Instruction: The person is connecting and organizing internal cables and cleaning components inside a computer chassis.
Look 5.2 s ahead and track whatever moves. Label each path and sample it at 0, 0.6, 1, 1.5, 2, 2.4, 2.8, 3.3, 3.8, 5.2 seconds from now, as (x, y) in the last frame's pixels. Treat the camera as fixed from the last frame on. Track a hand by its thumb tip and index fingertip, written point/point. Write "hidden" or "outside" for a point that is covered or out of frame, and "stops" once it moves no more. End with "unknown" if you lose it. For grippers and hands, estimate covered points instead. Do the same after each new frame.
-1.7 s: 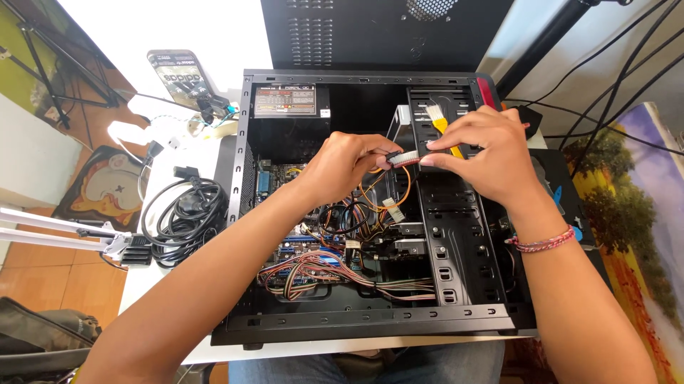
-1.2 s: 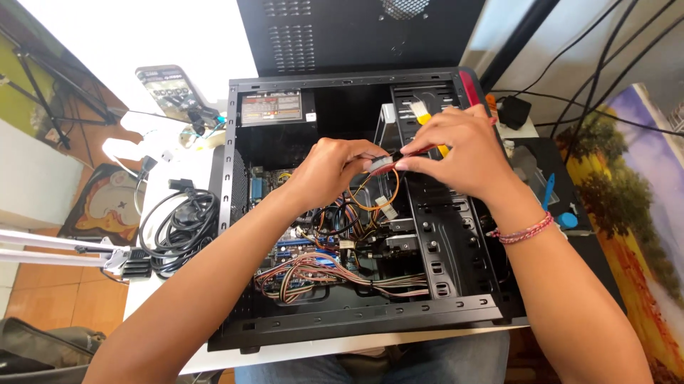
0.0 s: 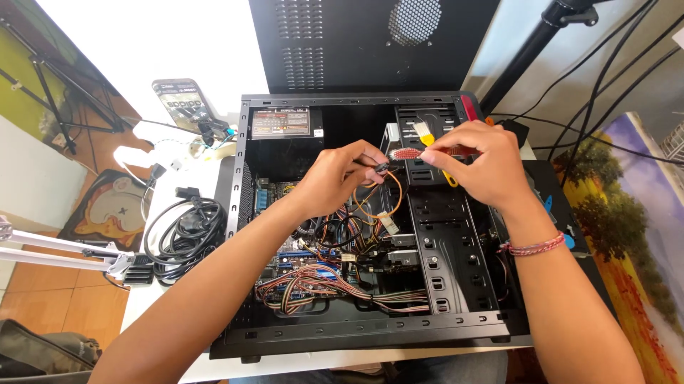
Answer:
red toothbrush: (447, 153) (433, 162) (436, 163) (434, 166) (436, 166) (432, 162) (434, 160) (428, 168) (426, 171) (419, 181)
left hand: (372, 171)/(381, 162) (372, 176)/(386, 154) (384, 184)/(387, 158) (382, 192)/(385, 131) (383, 193)/(385, 133) (385, 193)/(392, 143) (385, 204)/(383, 190) (389, 197)/(381, 190) (387, 200)/(379, 183) (389, 199)/(376, 183)
right hand: (426, 158)/(433, 150) (412, 168)/(417, 163) (417, 166)/(420, 163) (414, 172)/(419, 167) (415, 174)/(420, 167) (420, 166)/(420, 157) (436, 166)/(427, 156) (421, 172)/(423, 158) (419, 176)/(422, 165) (411, 188)/(411, 176)

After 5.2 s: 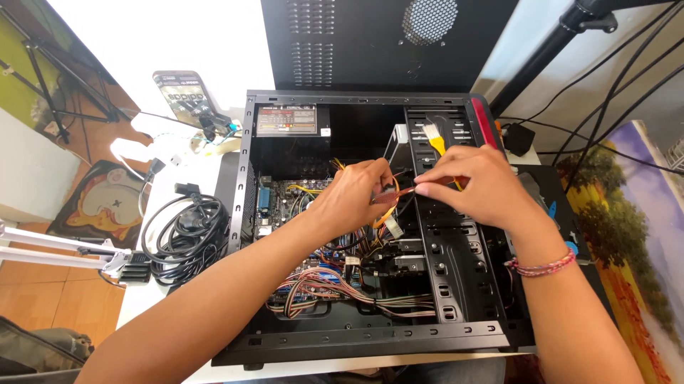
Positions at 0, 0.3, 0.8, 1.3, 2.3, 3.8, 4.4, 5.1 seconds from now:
red toothbrush: (427, 186) (428, 184) (431, 182) (431, 180) (435, 168) (454, 219) (452, 233) (452, 233)
small yellow brush: (440, 147) (440, 147) (440, 147) (440, 147) (440, 147) (440, 147) (447, 149) (413, 157)
bunch of orange and black cables with connectors: (383, 203) (383, 202) (384, 200) (386, 200) (385, 202) (383, 197) (384, 207) (360, 216)
left hand: (395, 203)/(383, 186) (395, 202)/(384, 185) (398, 197)/(388, 183) (387, 192)/(391, 169) (383, 174)/(389, 164) (384, 196)/(393, 179) (382, 222)/(388, 201) (345, 231)/(347, 213)
right hand: (420, 193)/(420, 180) (423, 191)/(421, 180) (424, 187)/(422, 175) (428, 184)/(426, 171) (428, 176)/(433, 159) (451, 225)/(455, 219) (445, 173)/(465, 165) (418, 160)/(418, 147)

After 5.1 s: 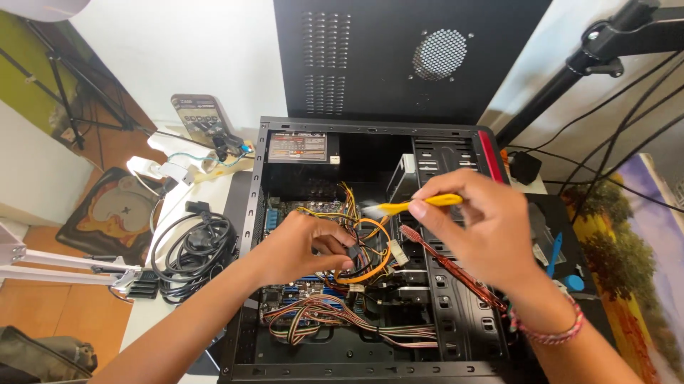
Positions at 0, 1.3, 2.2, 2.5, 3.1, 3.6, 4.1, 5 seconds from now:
small yellow brush: (415, 205) (377, 242) (383, 231) (388, 223) (385, 233) (391, 220) (390, 222) (377, 231)
left hand: (348, 264)/(351, 245) (348, 252)/(349, 233) (351, 255)/(361, 193) (353, 255)/(362, 193) (354, 254)/(362, 193) (351, 245)/(359, 189) (348, 237)/(357, 187) (339, 226)/(346, 189)
right hand: (419, 207)/(420, 194) (377, 247)/(373, 242) (389, 226)/(383, 227) (399, 217)/(393, 217) (389, 230)/(385, 226) (398, 223)/(393, 216) (398, 224)/(391, 220) (388, 247)/(381, 232)

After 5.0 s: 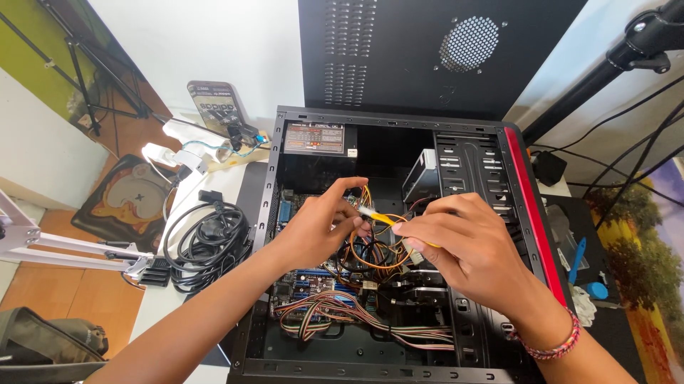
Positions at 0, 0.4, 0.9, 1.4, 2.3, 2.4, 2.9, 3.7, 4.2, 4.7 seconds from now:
small yellow brush: (398, 226) (397, 225) (418, 213) (434, 202) (432, 205) (430, 210) (432, 206) (416, 225) (420, 221) (417, 209)
left hand: (356, 219)/(365, 181) (356, 221)/(370, 184) (364, 226)/(369, 216) (371, 236)/(378, 218) (373, 242)/(374, 224) (373, 243)/(374, 225) (376, 246)/(371, 221) (380, 257)/(369, 232) (380, 250)/(369, 226) (367, 222)/(367, 192)
right hand: (408, 243)/(402, 228) (408, 241)/(402, 229) (435, 210)/(424, 208) (456, 193)/(439, 191) (445, 202)/(437, 197) (446, 205)/(436, 202) (440, 203)/(437, 200) (420, 222)/(420, 219) (428, 219)/(422, 212) (425, 217)/(418, 203)

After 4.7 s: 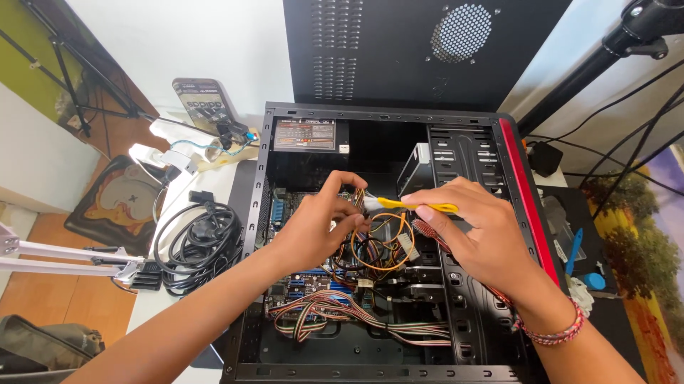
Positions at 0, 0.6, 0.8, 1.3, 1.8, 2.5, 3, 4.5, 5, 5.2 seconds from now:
small yellow brush: (410, 205) (403, 214) (405, 215) (419, 195) (425, 193) (420, 198) (418, 199) (405, 219) (414, 208) (409, 212)
left hand: (361, 219)/(360, 188) (356, 210)/(362, 194) (357, 208)/(363, 200) (361, 214)/(367, 204) (362, 212)/(368, 202) (361, 209)/(366, 198) (357, 203)/(362, 191) (371, 239)/(365, 196) (368, 232)/(365, 193) (366, 227)/(365, 190)
right hand: (419, 213)/(411, 198) (414, 225)/(402, 214) (414, 222)/(404, 213) (433, 187)/(420, 188) (438, 185)/(426, 186) (441, 192)/(420, 191) (435, 199)/(414, 195) (410, 221)/(401, 215) (422, 207)/(411, 206) (417, 215)/(405, 209)

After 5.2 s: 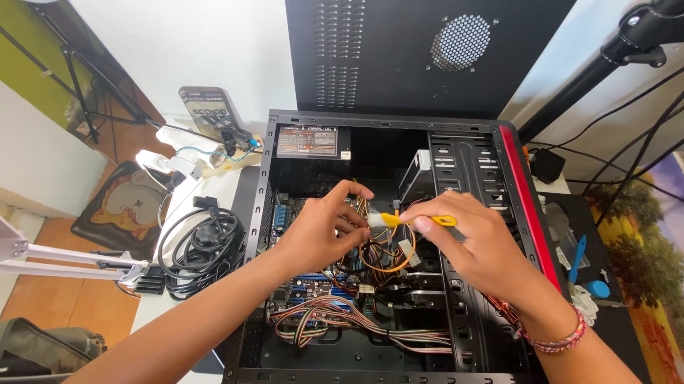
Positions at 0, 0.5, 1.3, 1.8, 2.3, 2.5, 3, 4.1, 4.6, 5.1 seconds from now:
small yellow brush: (410, 220) (414, 211) (429, 197) (426, 216) (411, 239) (411, 237) (424, 217) (416, 216) (473, 182) (466, 197)
bunch of orange and black cables with connectors: (384, 241) (382, 238) (376, 239) (374, 239) (368, 241) (368, 240) (373, 242) (378, 239) (381, 248) (388, 241)
left hand: (368, 234)/(367, 197) (361, 222)/(365, 191) (357, 218)/(368, 190) (359, 218)/(362, 204) (358, 219)/(362, 210) (357, 218)/(361, 209) (357, 218)/(361, 202) (358, 216)/(355, 192) (366, 230)/(376, 206) (367, 232)/(375, 231)
right hand: (419, 223)/(407, 217) (424, 216)/(412, 206) (447, 192)/(427, 192) (434, 219)/(423, 213) (413, 247)/(408, 239) (412, 246)/(408, 240) (426, 216)/(422, 211) (421, 220)/(413, 212) (475, 187)/(475, 174) (459, 215)/(473, 216)

